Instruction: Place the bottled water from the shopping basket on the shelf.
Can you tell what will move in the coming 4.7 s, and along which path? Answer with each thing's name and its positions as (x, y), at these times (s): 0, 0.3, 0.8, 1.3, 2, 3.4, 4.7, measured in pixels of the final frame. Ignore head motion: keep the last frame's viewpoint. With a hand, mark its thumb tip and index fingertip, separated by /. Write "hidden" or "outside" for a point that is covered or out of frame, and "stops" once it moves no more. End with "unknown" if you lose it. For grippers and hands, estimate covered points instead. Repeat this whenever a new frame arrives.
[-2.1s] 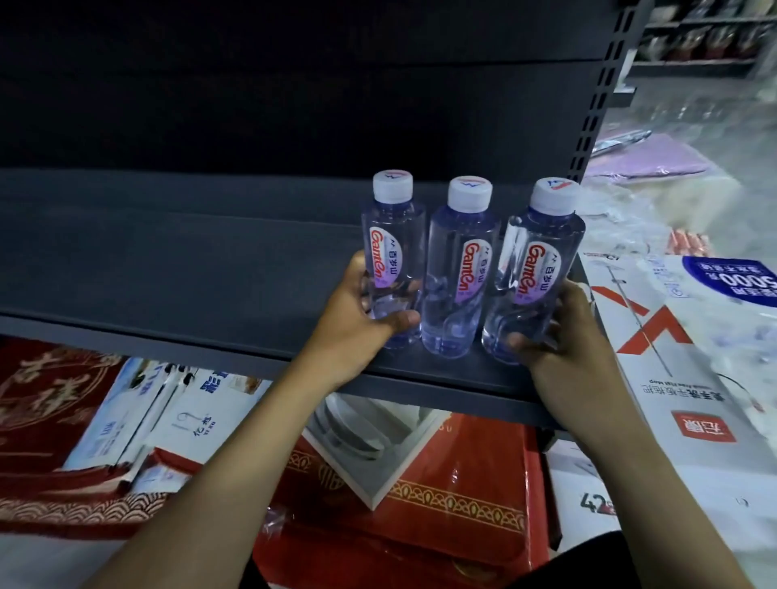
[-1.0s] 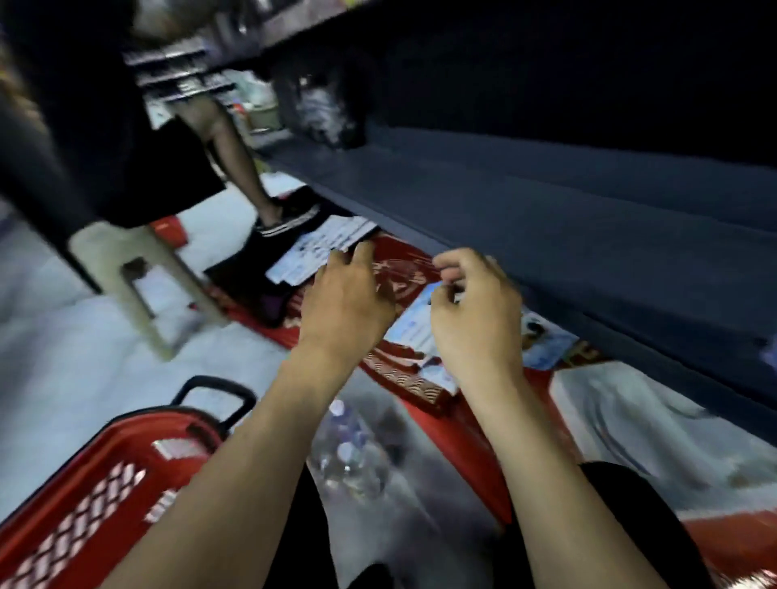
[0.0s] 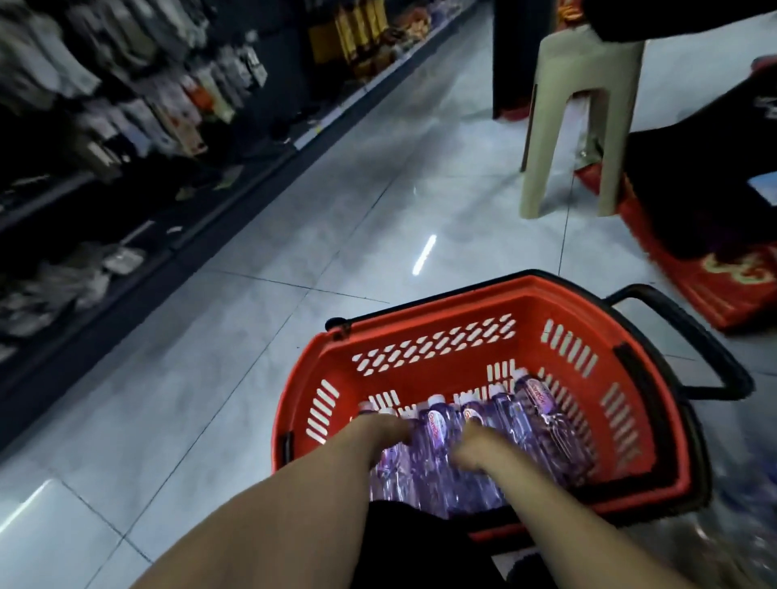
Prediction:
Ganten water bottle: (442, 435) (439, 431) (421, 431) (411, 424) outside hidden hidden
Ganten water bottle: (391, 455) (392, 458) (394, 447) (377, 421) outside hidden hidden
left hand: (411, 440)/(377, 431) (402, 444)/(392, 436) (429, 462)/(399, 464) (396, 438)/(392, 412) outside unknown
right hand: (452, 451)/(466, 431) (439, 458)/(449, 449) (436, 465)/(432, 450) (391, 437)/(409, 419) outside unknown

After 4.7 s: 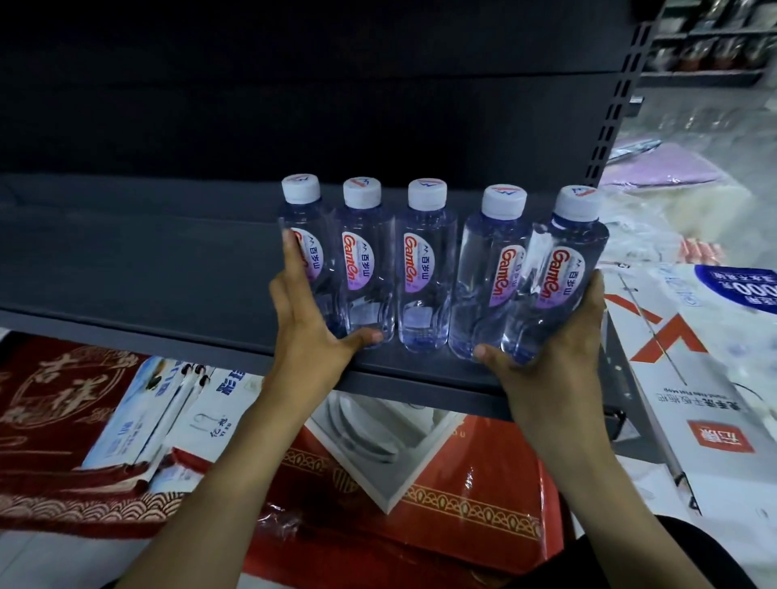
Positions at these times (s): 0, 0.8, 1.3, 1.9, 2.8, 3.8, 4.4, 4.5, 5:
Ganten water bottle: (554, 279) (535, 299) stops
Ganten water bottle: hidden hidden hidden hidden outside outside (208, 247) (227, 259) (239, 250)
Ganten water bottle: hidden hidden hidden hidden hidden outside (128, 240) (162, 241) (189, 245)
left hand: (386, 335)/(286, 233) (208, 348)/(172, 289) outside unknown
right hand: (478, 351)/(591, 271) (278, 351)/(279, 317) outside unknown

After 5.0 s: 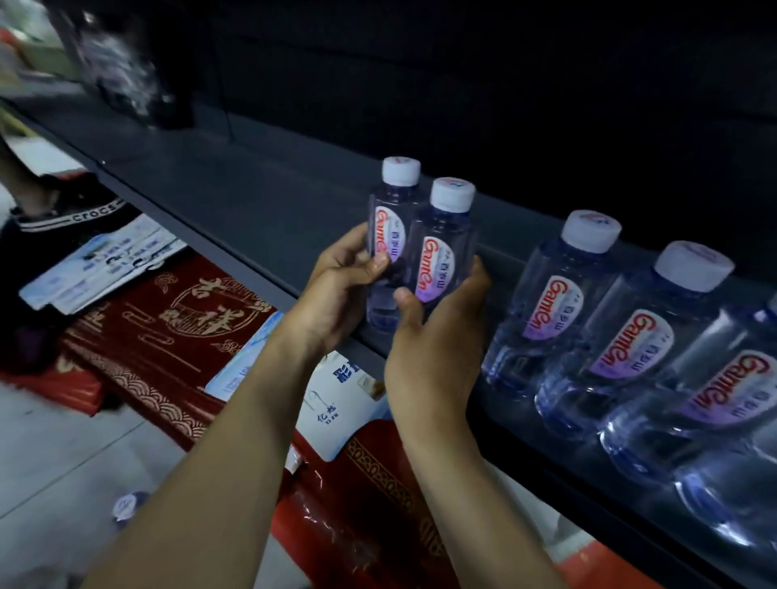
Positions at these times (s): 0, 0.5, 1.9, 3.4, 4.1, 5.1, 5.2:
Ganten water bottle: (437, 265) (450, 271) (467, 282) stops
Ganten water bottle: (391, 243) (391, 249) (418, 252) hidden hidden hidden hidden
left hand: (404, 259)/(398, 238) (406, 277)/(394, 242) (419, 314)/(401, 239) unknown
right hand: (402, 289)/(469, 250) (414, 292)/(489, 257) (402, 396)/(415, 356) outside outside outside outside

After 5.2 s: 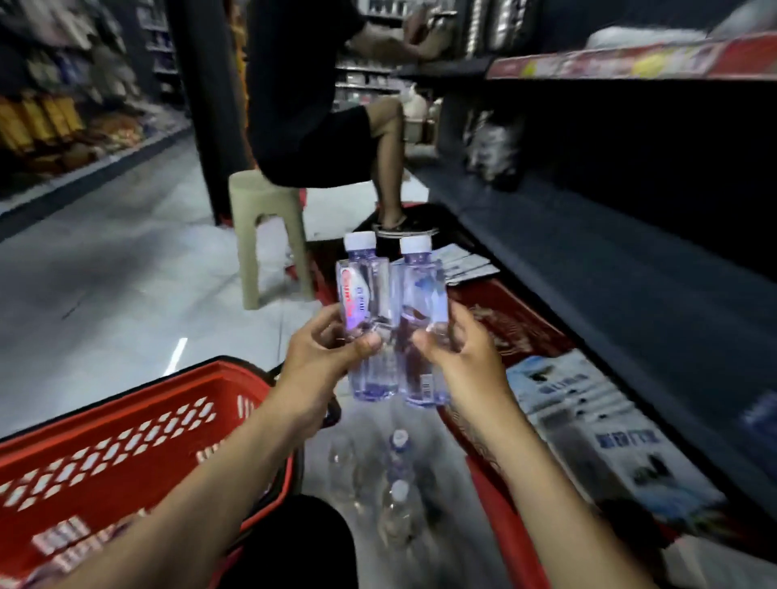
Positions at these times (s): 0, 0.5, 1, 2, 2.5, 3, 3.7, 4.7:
Ganten water bottle: (421, 321) (775, 355) (727, 305) (748, 325) hidden hidden outside outside
Ganten water bottle: (367, 316) (697, 288) (676, 281) (710, 294) hidden hidden (707, 303) (707, 303)
left hand: (378, 342)/(371, 316) (686, 326)/(673, 289) (678, 313)/(667, 283) (720, 372)/(711, 328) unknown
right hand: (411, 339)/(417, 307) (689, 373)/(749, 326) (681, 343)/(748, 293) (755, 418)/(762, 377) unknown

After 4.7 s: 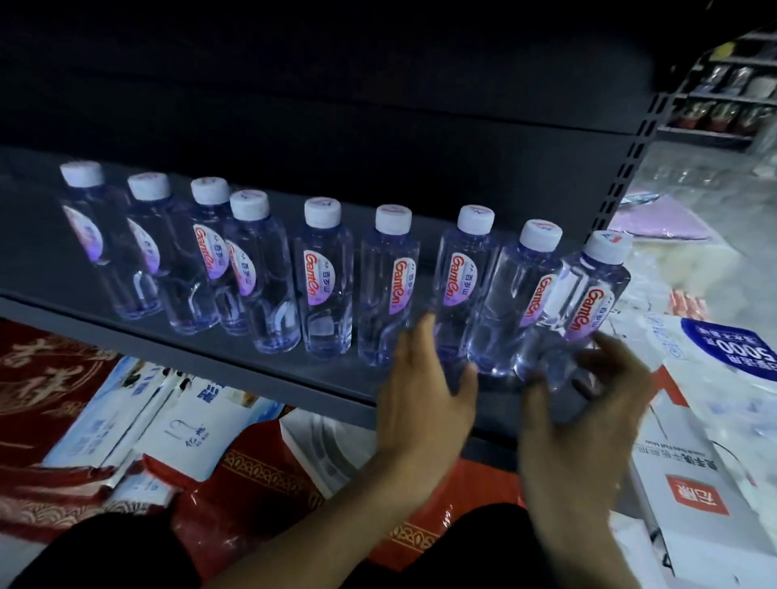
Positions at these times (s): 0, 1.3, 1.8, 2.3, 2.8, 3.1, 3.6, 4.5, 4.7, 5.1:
Ganten water bottle: (387, 287) (393, 274) (344, 262) stops
Ganten water bottle: (324, 279) (360, 265) (345, 257) stops
Ganten water bottle: (262, 273) (291, 257) (214, 252) (217, 240) (205, 235) (200, 243) stops
Ganten water bottle: (218, 255) (218, 255) (233, 252) (248, 241) (247, 236) (257, 232) stops
Ganten water bottle: (170, 255) (170, 255) (170, 255) (188, 243) (200, 233) (202, 215) stops
Ganten water bottle: (109, 242) (109, 242) (109, 242) (145, 234) (158, 225) (149, 204) stops
left hand: (478, 356)/(438, 301) (333, 310)/(267, 256) (146, 309)/(46, 230) (195, 308)/(135, 239) (204, 290)/(133, 229) (16, 368)/outside unknown
right hand: (530, 370)/(589, 332) (362, 332)/(415, 272) (182, 335)/(254, 258) (191, 298)/(262, 250) (184, 306)/(245, 254) (27, 396)/(39, 345) unknown

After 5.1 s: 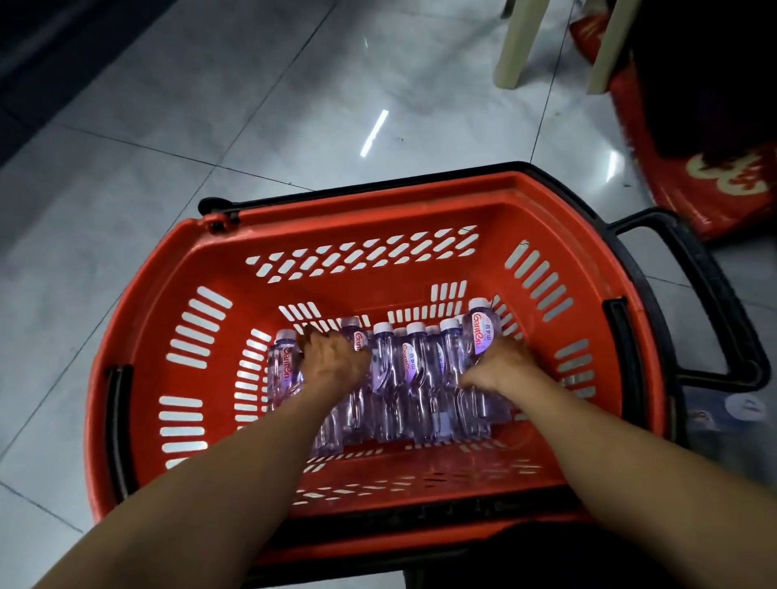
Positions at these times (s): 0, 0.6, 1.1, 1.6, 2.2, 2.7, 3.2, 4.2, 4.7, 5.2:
Ganten water bottle: (487, 358) (474, 374) (487, 363) outside hidden hidden hidden hidden hidden hidden
Ganten water bottle: (354, 379) (364, 397) (365, 404) (595, 312) hidden hidden hidden hidden hidden hidden
left hand: (371, 348)/(345, 359) (376, 385)/(370, 338) (384, 390)/(359, 365) (637, 313)/(564, 213) unknown
right hand: (455, 384)/(490, 366) (458, 414)/(487, 372) (468, 410)/(505, 327) (697, 392)/(757, 289) unknown

